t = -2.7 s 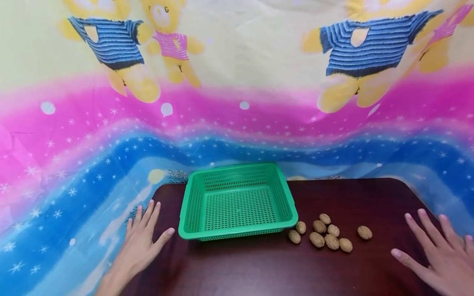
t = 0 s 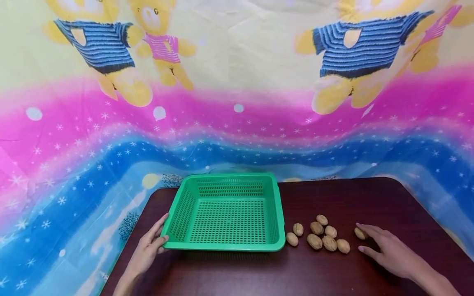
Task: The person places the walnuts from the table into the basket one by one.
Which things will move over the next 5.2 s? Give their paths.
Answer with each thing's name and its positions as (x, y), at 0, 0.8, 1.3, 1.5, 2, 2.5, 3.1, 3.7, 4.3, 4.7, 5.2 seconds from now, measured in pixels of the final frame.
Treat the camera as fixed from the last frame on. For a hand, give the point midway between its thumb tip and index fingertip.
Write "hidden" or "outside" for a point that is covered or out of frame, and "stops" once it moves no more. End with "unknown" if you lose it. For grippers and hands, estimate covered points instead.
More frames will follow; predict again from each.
light brown walnut: (360, 233) (354, 228) (327, 214) (316, 209) (293, 207) (265, 212) (255, 220) (255, 227) (245, 238) stops
left hand: (170, 224) (171, 219) (176, 218) stops
right hand: (360, 236) (355, 229) (328, 213) (316, 209) (294, 207) (265, 214) (255, 224) (254, 228) (283, 208) (319, 211) (327, 220)

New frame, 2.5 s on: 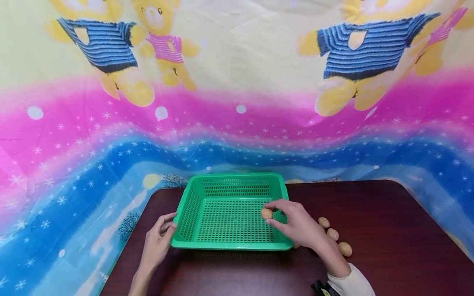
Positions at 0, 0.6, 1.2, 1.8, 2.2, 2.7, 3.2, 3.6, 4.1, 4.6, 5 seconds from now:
light brown walnut: (267, 214) (257, 222) (256, 229) (246, 240) stops
small light brown walnut: (324, 222) (324, 222) (324, 222) (324, 222) (324, 222) (324, 222) (323, 222) (323, 222) (325, 213) (309, 206) (293, 207)
right hand: (267, 216) (256, 226) (256, 230) (285, 210) (321, 214) (329, 222) (326, 224) (325, 223) (325, 213) (311, 206) (294, 207)

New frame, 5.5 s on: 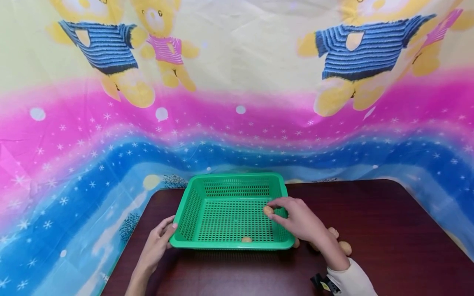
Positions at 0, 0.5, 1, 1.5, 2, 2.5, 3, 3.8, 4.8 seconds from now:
small light brown walnut: (268, 210) (259, 220) (213, 205) stops
light brown walnut: (333, 233) (333, 233) (333, 233) (333, 233) (333, 233) (333, 233) (332, 233) (334, 228) (310, 211)
right hand: (269, 214) (259, 222) (265, 218) (293, 205) (320, 217) (336, 229) (335, 234) (334, 227) (310, 209)

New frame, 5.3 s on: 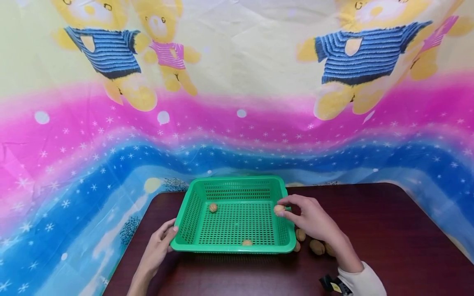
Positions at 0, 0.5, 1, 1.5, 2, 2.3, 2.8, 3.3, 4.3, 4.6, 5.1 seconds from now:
light brown walnut: (280, 210) (255, 217) (260, 210) stops
dark brown walnut: (319, 234) (319, 234) (319, 234) (319, 234) (319, 234) (319, 234) (319, 234) (318, 234) (312, 221) (307, 216) (288, 211)
right hand: (279, 211) (254, 219) (250, 222) (273, 209) (304, 205) (318, 211) (321, 227) (319, 235) (313, 221) (309, 215) (291, 210)

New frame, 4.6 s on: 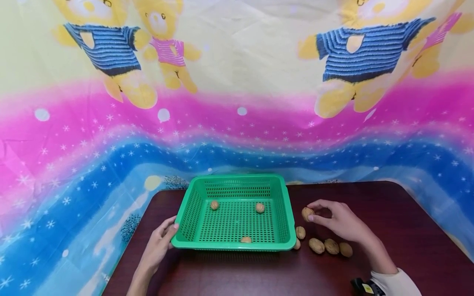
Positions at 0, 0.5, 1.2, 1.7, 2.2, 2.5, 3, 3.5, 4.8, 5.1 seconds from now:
dark brown walnut: (307, 214) (289, 209) (259, 210) (265, 236) stops
light brown walnut: (346, 249) (346, 249) (346, 249) (346, 249) (346, 249) (346, 249) (346, 249) (346, 249) (346, 247) (343, 239)
right hand: (310, 213) (291, 208) (260, 210) (258, 212) (274, 205) (280, 205) (299, 208) (320, 217) (347, 247) (344, 239)

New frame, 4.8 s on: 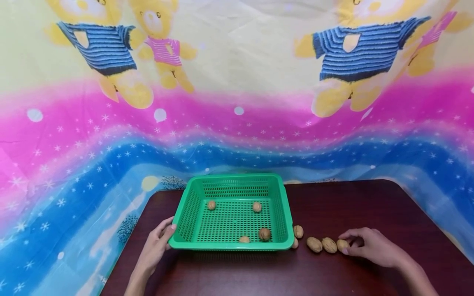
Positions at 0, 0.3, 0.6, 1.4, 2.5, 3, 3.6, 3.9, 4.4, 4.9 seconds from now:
light brown walnut: (343, 245) (340, 238) (326, 227) (283, 215) (244, 224) (246, 226) (240, 216) stops
right hand: (344, 246) (341, 238) (327, 227) (285, 215) (244, 226) (246, 227) (269, 207) (292, 206) (319, 221) (334, 236)

